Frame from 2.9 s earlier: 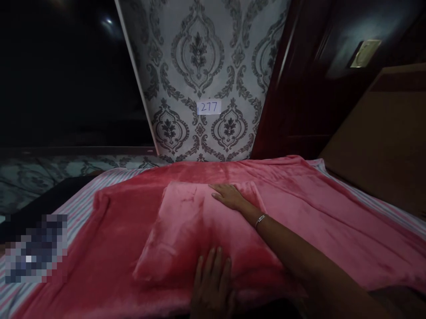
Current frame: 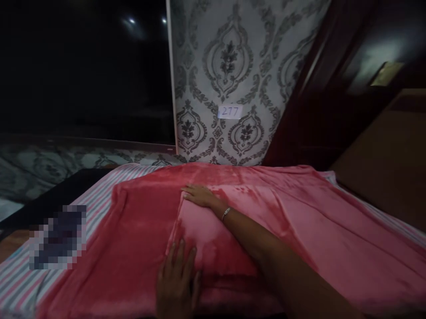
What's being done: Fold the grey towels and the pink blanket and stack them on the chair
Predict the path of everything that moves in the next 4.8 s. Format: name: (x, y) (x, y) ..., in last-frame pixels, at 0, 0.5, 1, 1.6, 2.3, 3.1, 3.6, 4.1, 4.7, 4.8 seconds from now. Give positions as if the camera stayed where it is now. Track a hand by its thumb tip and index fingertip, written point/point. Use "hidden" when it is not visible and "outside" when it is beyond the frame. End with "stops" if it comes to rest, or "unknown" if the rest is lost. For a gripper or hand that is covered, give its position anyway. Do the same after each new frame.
left hand: (192, 267)/(195, 247) (193, 263)/(194, 243) (302, 289)/(305, 266) (296, 290)/(297, 267) (262, 288)/(259, 258) (260, 290)/(257, 261) (227, 274)/(228, 249) (225, 277)/(224, 252) (203, 264)/(203, 244) (201, 263)/(200, 245)
right hand: (183, 196)/(181, 190) (220, 207)/(214, 192) (258, 224)/(246, 209) (248, 196)/(243, 188) (232, 231)/(219, 215) (223, 200)/(219, 188) (208, 229)/(197, 215) (203, 201)/(200, 189) (187, 215)/(182, 199) (186, 214)/(182, 199)

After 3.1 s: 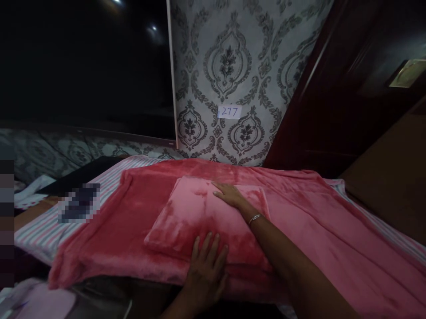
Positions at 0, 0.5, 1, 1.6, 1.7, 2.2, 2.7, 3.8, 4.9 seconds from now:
left hand: (228, 273)/(229, 247) (199, 253)/(203, 231) (200, 256)/(201, 235) (181, 241)/(183, 225) (180, 241)/(182, 226) (180, 240)/(182, 225) (181, 243)/(185, 225) (222, 242)/(223, 219) (184, 236)/(184, 215)
right hand: (213, 193)/(212, 183) (192, 215)/(184, 202) (194, 192)/(194, 182) (176, 201)/(175, 188) (175, 200)/(175, 188) (188, 196)/(190, 183) (266, 269)/(261, 240) (232, 240)/(232, 219) (250, 260)/(253, 234)

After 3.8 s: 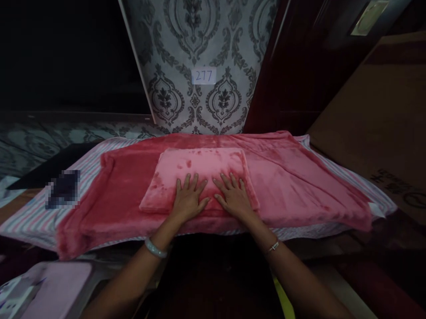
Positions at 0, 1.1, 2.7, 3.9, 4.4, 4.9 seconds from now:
folded pink blanket: (200, 179) (200, 179) (200, 188) stops
left hand: (207, 197)/(206, 180) (173, 199)/(171, 184) (169, 149)/(165, 147) (183, 160)/(181, 155) (179, 161)/(177, 159) (200, 176)/(198, 162)
right hand: (214, 194)/(213, 179) (230, 204)/(231, 187) (236, 154)/(237, 150) (222, 158)/(222, 155) (225, 160)/(225, 157) (212, 172)/(213, 161)

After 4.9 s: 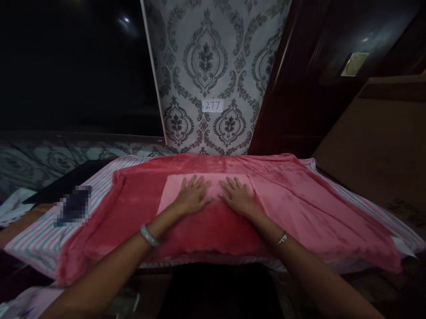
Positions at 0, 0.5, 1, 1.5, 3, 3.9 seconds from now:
folded pink blanket: (209, 211) (209, 211) (209, 211) (209, 211) (214, 196) (207, 203)
left hand: (209, 199)/(207, 183) (214, 216)/(213, 199) (190, 231)/(191, 213) (158, 252)/(170, 224) (156, 149)/(157, 148) (196, 206)/(195, 192)
right hand: (221, 195)/(221, 183) (219, 208)/(219, 194) (245, 232)/(241, 216) (258, 252)/(256, 226) (271, 151)/(269, 145) (228, 205)/(227, 193)

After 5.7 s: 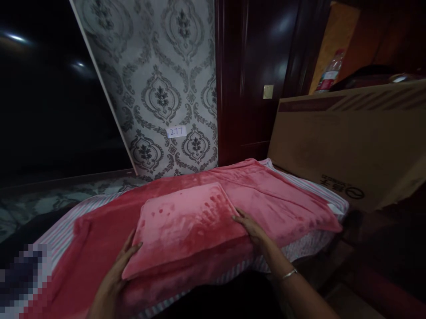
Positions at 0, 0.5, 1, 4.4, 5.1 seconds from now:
folded pink blanket: (184, 226) (193, 198) (213, 225) hidden outside
left hand: (141, 236)/(135, 227) (152, 218)/(148, 206) (195, 254)/(190, 243) outside outside

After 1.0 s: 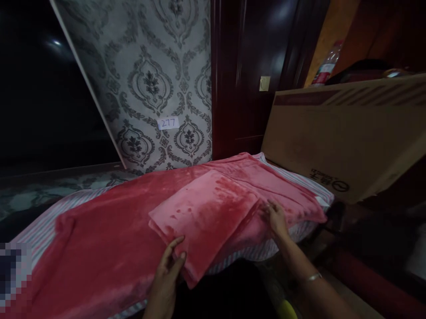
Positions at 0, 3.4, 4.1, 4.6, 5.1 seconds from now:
folded pink blanket: (205, 219) outside outside outside outside
left hand: (185, 249)/(181, 238) outside outside outside outside

